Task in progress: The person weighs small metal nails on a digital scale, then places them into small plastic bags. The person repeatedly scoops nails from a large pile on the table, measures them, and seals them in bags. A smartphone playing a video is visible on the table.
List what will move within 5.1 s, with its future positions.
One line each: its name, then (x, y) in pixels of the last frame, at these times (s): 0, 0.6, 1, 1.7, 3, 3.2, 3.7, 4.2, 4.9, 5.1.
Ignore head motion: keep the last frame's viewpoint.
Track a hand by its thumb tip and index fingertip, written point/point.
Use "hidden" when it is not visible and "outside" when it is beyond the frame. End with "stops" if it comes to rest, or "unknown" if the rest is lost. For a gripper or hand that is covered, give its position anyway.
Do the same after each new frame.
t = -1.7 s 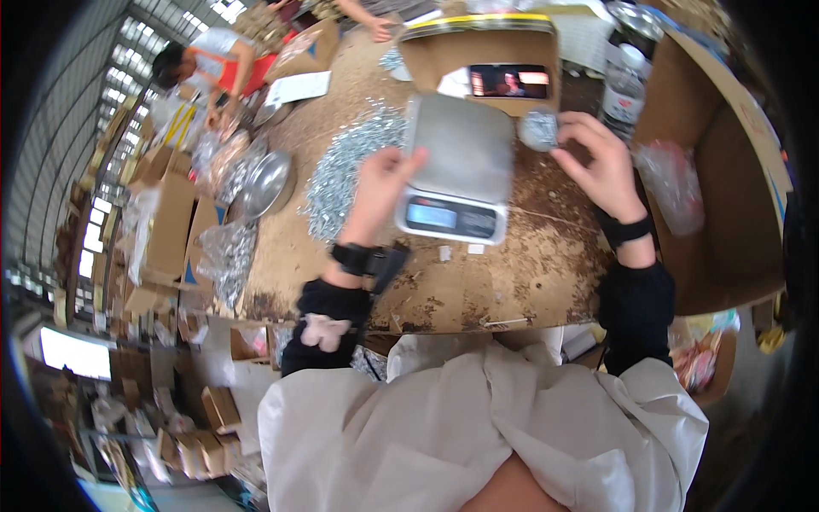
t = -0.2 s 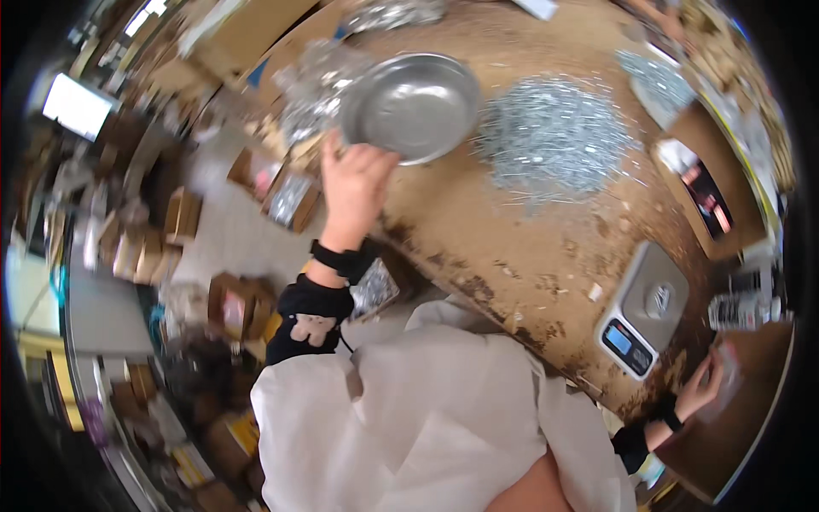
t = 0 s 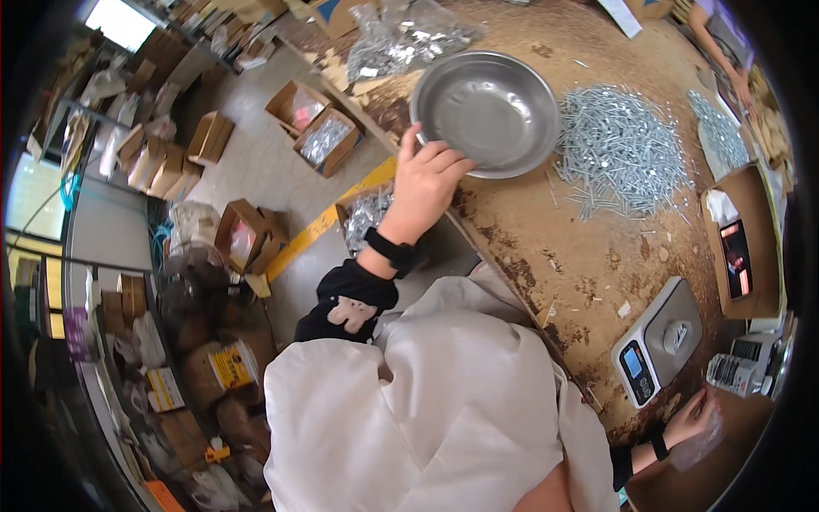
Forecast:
left hand: (455, 169)/(469, 156) (488, 197)/(480, 140) (485, 204)/(488, 151) (462, 202)/(452, 145) (522, 252)/(536, 217) (500, 255)/(517, 228) (502, 268)/(516, 254) (517, 301)/(525, 298) (523, 338)/(531, 337) (516, 356)/(527, 353)
right hand: (705, 392)/(708, 385) (688, 383)/(689, 374) (670, 398)/(671, 390) (647, 402)/(654, 395) (645, 403)/(652, 403) (567, 420)/(572, 417) (448, 408)/(449, 405) (503, 421)/(505, 417) (541, 431)/(550, 430) (578, 470)/(585, 467)

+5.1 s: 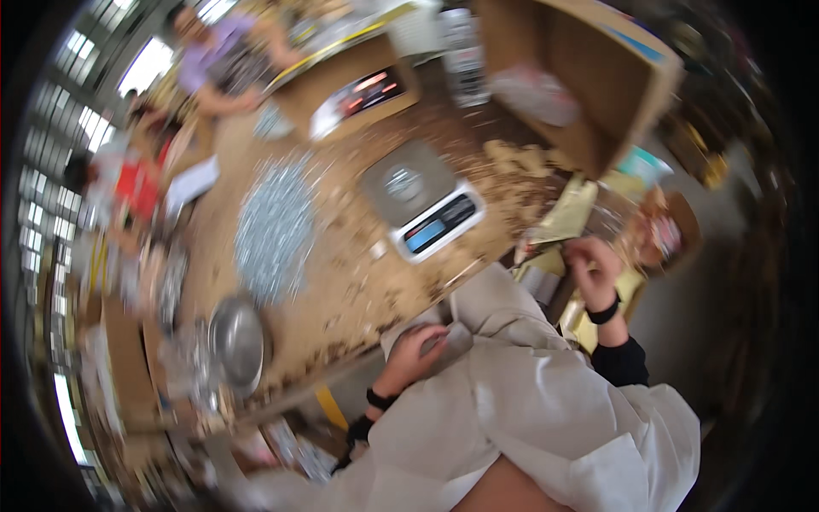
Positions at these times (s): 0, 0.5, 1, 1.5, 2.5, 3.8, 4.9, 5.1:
small clear zip bag: hidden hidden hidden hidden (351, 226) (377, 274) stops
left hand: (444, 344)/(444, 332) (351, 350)/(352, 331) (321, 244)/(319, 237) (333, 247)/(332, 243) (350, 249)/(354, 237) (384, 261)/(385, 255) (366, 263)/(377, 265) (367, 253)/(380, 254)
right hand: (576, 256)/(570, 249) (529, 115)/(517, 98) (545, 109)/(541, 101) (562, 90)/(562, 85) (368, 197)/(342, 197) (367, 249)/(361, 245) stops

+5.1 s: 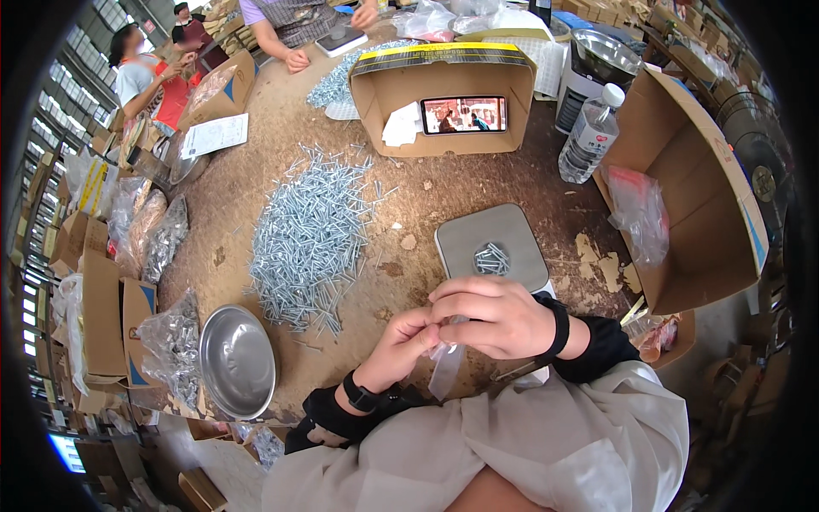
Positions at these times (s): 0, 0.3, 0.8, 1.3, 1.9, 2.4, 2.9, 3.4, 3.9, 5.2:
small clear plastic cup: (491, 260) (491, 260) (491, 260) (491, 260) (482, 266) (453, 346) (477, 316) (502, 265) stops
small clear zip bag: (447, 365) (443, 360) (433, 312) (431, 324) (450, 326) (447, 340) (452, 341) (435, 353) (465, 367) (247, 361)
left hand: (439, 328)/(450, 329) (423, 317)/(413, 336) (424, 325)/(413, 324) (444, 334)/(439, 297) (459, 339)/(458, 292) (467, 366)/(472, 315) (469, 367)/(469, 335) (459, 377)/(455, 294) (449, 368)/(443, 362) (201, 362)/(205, 357)
right hand: (451, 339)/(446, 333) (450, 354)/(454, 344) (441, 354)/(448, 331) (466, 361)/(439, 326) (489, 289)/(491, 212) (458, 360)/(420, 290) (473, 329)/(463, 268) (455, 377)/(444, 358) (466, 375)/(475, 368) (474, 364)/(485, 363)

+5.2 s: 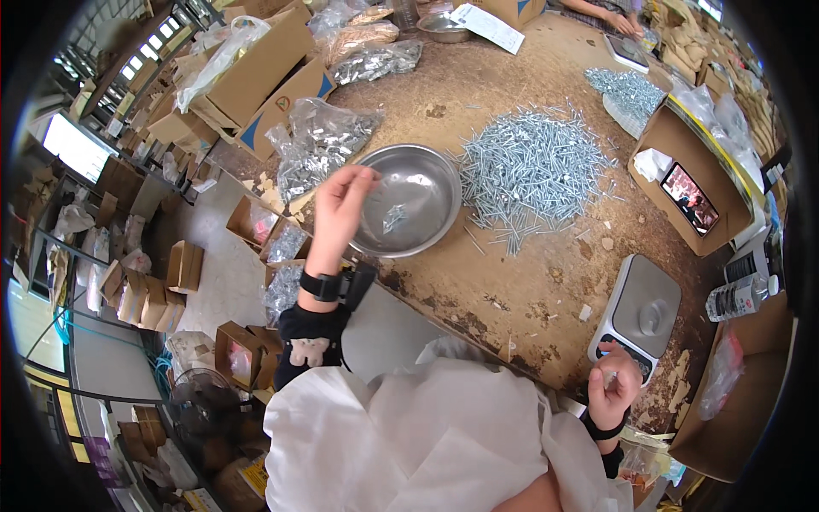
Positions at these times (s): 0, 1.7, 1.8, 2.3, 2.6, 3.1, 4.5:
small clear plastic cup: (651, 317) (651, 317) (651, 317) (651, 317) (651, 317) (651, 317) (561, 233)
clear bag of metal parts: (320, 145) (344, 45) (347, 42) (354, 29) stops
left hand: (363, 170)/(369, 170) (330, 54)/(329, 57) (335, 57)/(333, 60) (334, 54)/(326, 40) (389, 198)/(414, 160) (448, 233)/(453, 185) (542, 223)/(565, 198)
right hand: (592, 367)/(598, 373) (603, 423)/(631, 412) (604, 424)/(632, 413) (607, 408)/(628, 398) (610, 394)/(634, 386) (651, 343)/(691, 311) (543, 249)/(576, 202)

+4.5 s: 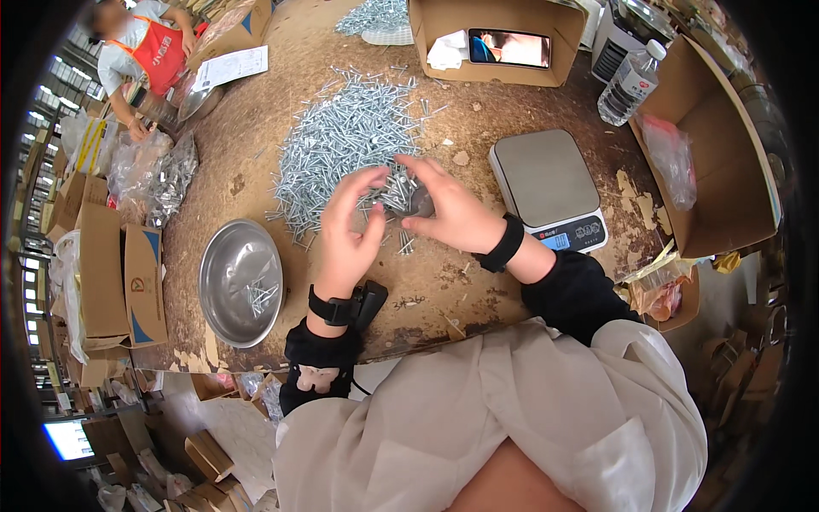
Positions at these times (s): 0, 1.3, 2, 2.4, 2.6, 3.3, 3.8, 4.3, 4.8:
small clear plastic cup: (407, 196) (544, 185) stops
large plastic pack of zip bags: (668, 160) (668, 160) (668, 160) (668, 160) (668, 160) (668, 160) (668, 160) (656, 161) (653, 169)
small bunch of metal nails: (379, 192) (405, 175) (474, 174) (524, 173) (493, 172) (428, 140) hidden hidden hidden
left hand: (383, 205)/(381, 167) (406, 175)/(405, 169) (479, 172)/(477, 163) (528, 156)/(518, 124) (505, 152)/(496, 128) (433, 138)/(421, 124) (330, 161)/(289, 146) (391, 175)/(365, 148) (418, 184)/(408, 167)
right hand: (405, 222)/(397, 157) (541, 208)/(544, 147) (626, 223)/(631, 201) (621, 223)/(625, 200) (621, 223)/(624, 201) (620, 225)/(625, 202) (664, 185)/(689, 153) (659, 174)/(678, 154) (643, 176)/(650, 155)

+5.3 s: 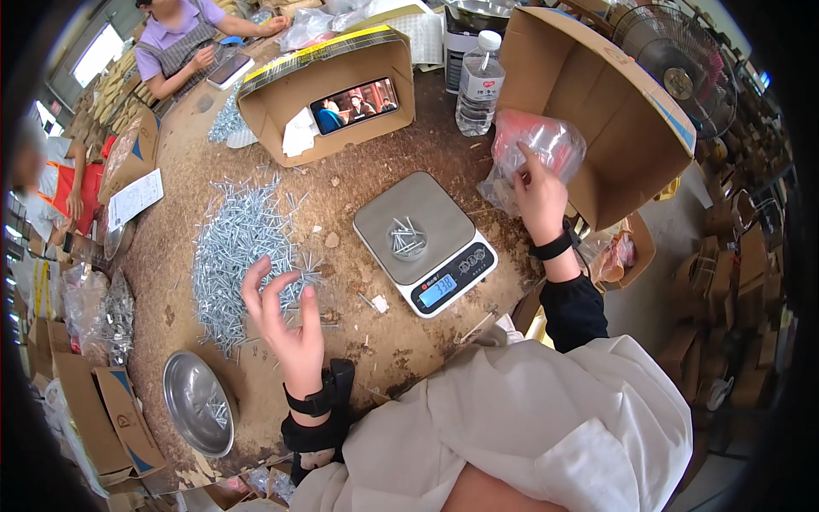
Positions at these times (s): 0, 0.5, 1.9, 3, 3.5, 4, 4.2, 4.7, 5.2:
small clear plastic cup: (408, 239) (408, 239) (408, 239) (410, 237) (396, 328) (412, 267) (404, 238) stops
small clear zip bag: hidden (476, 214) (402, 361) (373, 320) (389, 330) (397, 331) (379, 322) (407, 320) (405, 352)
left hand: (304, 287)/(295, 280) (376, 308)/(353, 272) (388, 339)/(397, 347) (406, 321)/(385, 299) (428, 340)/(411, 295) (425, 341)/(421, 298) (392, 339)/(392, 273) (394, 328)/(390, 322) (404, 349)/(398, 348)
right hand: (519, 175)/(520, 144) (508, 207)/(504, 195) (398, 351)/(390, 334) (424, 259)/(397, 185) (399, 350)/(342, 273) (411, 281)/(390, 226) (416, 267)/(410, 210) (426, 327)/(432, 319) (410, 351)/(412, 343)

